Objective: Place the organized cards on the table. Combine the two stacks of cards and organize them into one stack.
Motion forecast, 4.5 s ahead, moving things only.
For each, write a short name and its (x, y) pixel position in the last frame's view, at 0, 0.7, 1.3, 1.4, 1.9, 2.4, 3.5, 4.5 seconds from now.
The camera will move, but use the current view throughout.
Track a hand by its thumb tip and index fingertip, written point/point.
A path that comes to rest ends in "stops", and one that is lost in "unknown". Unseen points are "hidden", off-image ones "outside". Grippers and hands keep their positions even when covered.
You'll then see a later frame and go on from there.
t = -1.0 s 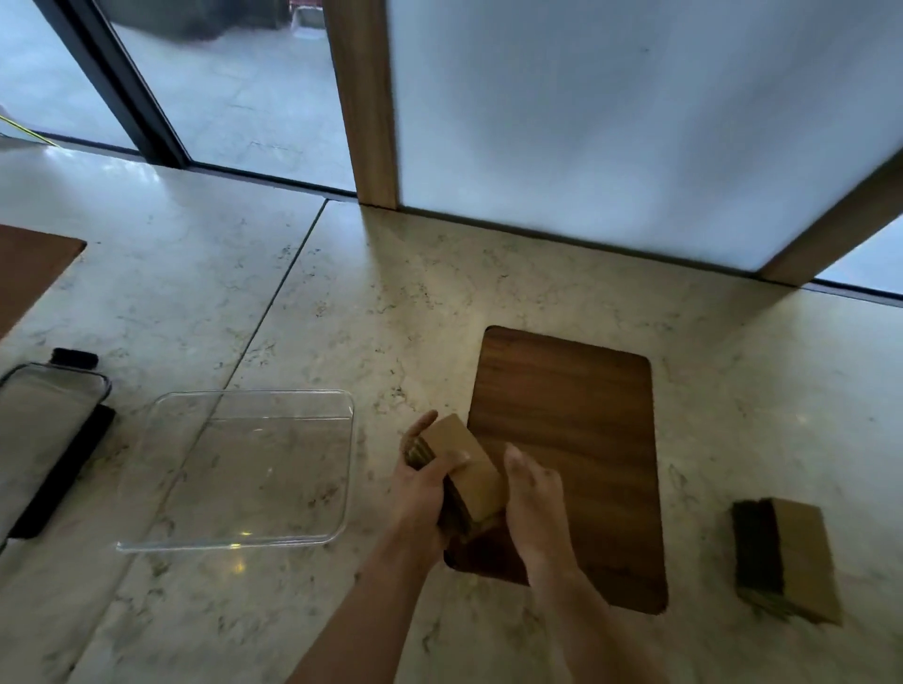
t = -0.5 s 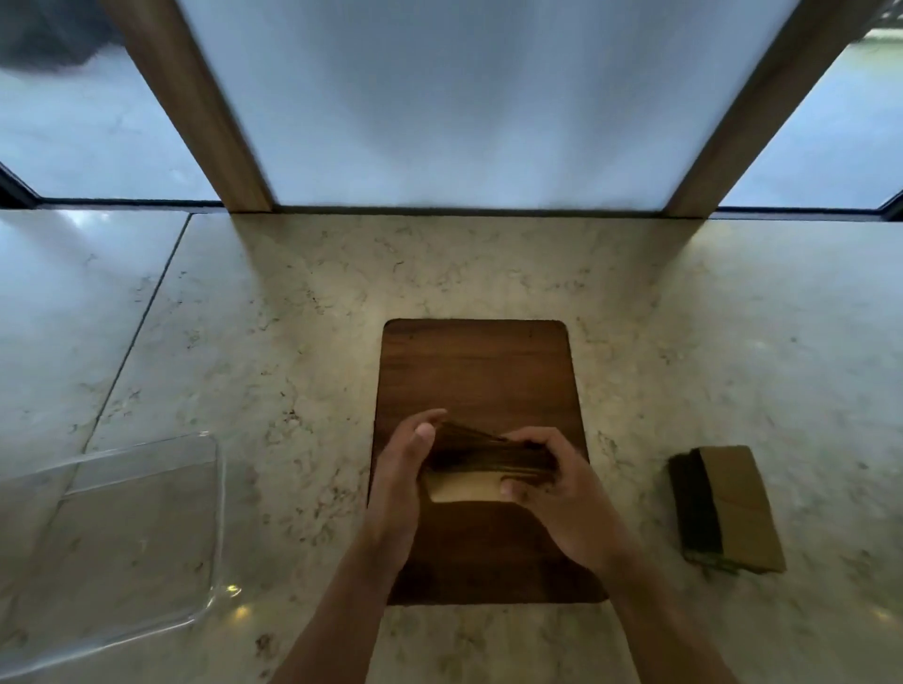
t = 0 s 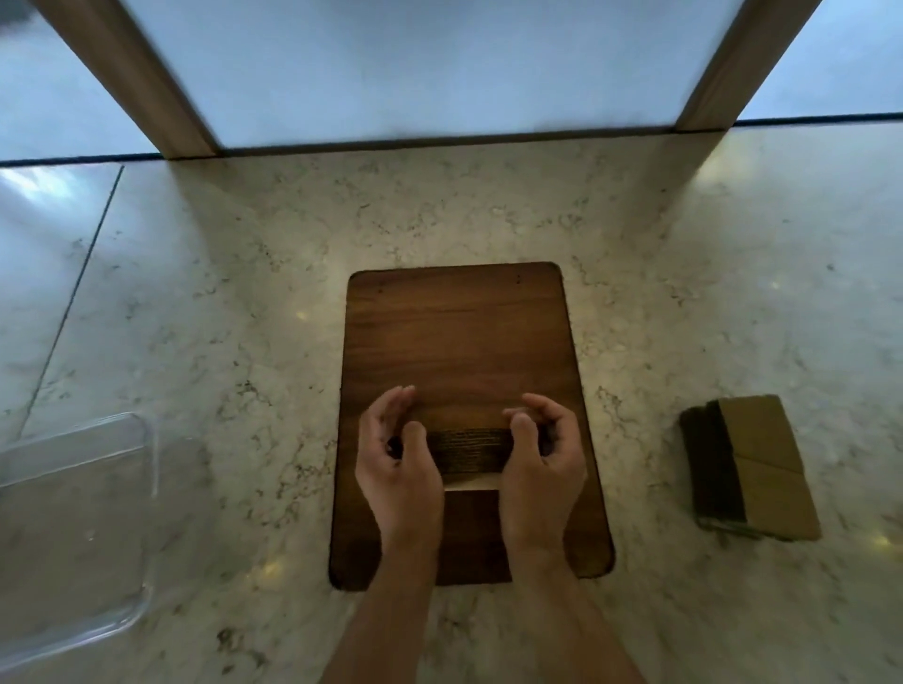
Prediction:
stack of brown cardboard cards: (468, 457) (482, 456) (850, 429) (885, 437) (824, 450) (784, 451) (727, 469) (454, 440)
thicker stack of brown cardboard cards: (751, 467) (751, 467) (751, 467) (751, 467) (751, 467) hidden (777, 469) (445, 383)
left hand: (412, 418)/(410, 388) (445, 417)/(459, 399) (584, 397)/(581, 371) (680, 402)/(650, 372) (787, 401)/(704, 370) (810, 427)/(695, 375) (741, 420)/(696, 430) (401, 390)/(405, 347)
right hand: (525, 408)/(522, 396) (482, 462)/(484, 419) (886, 428)/(844, 385) outside/(864, 408) (845, 444)/(799, 430) (811, 431)/(761, 437) (737, 480)/(729, 455) (461, 488)/(474, 339)

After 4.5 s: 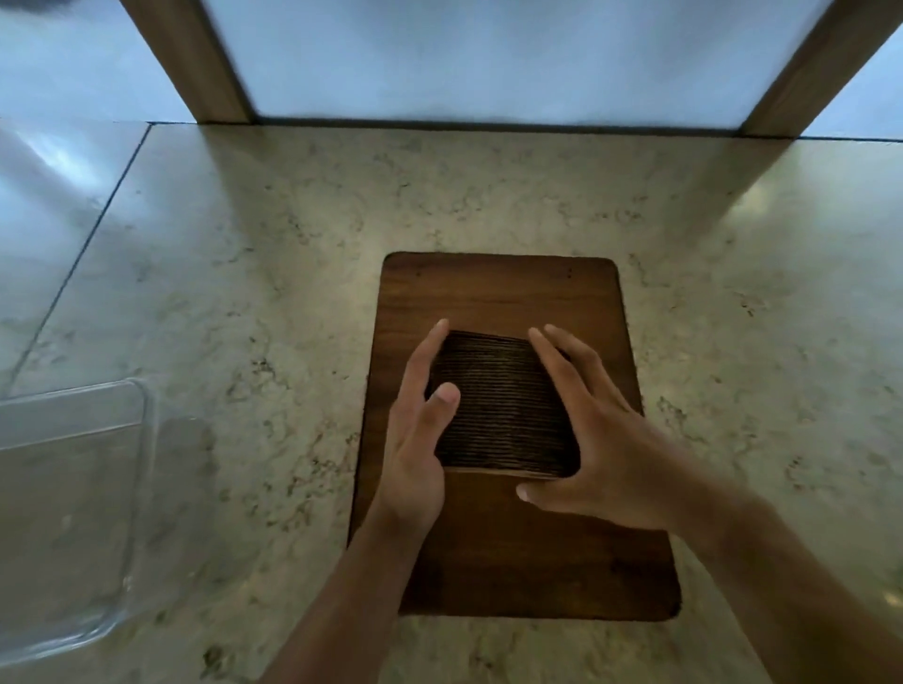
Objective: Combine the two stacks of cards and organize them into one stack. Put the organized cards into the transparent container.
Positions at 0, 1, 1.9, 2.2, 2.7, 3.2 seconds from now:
stack of brown cardboard cards: (504, 440) (496, 432) (302, 439) outside outside outside
thicker stack of brown cardboard cards: (497, 374) (494, 376) (277, 355) (133, 460) outside hidden
left hand: (448, 376)/(449, 331) (459, 353)/(448, 344) (151, 352)/(206, 311) outside outside outside
right hand: (508, 498)/(535, 325) (500, 470)/(525, 328) (221, 466)/(306, 363) outside outside outside

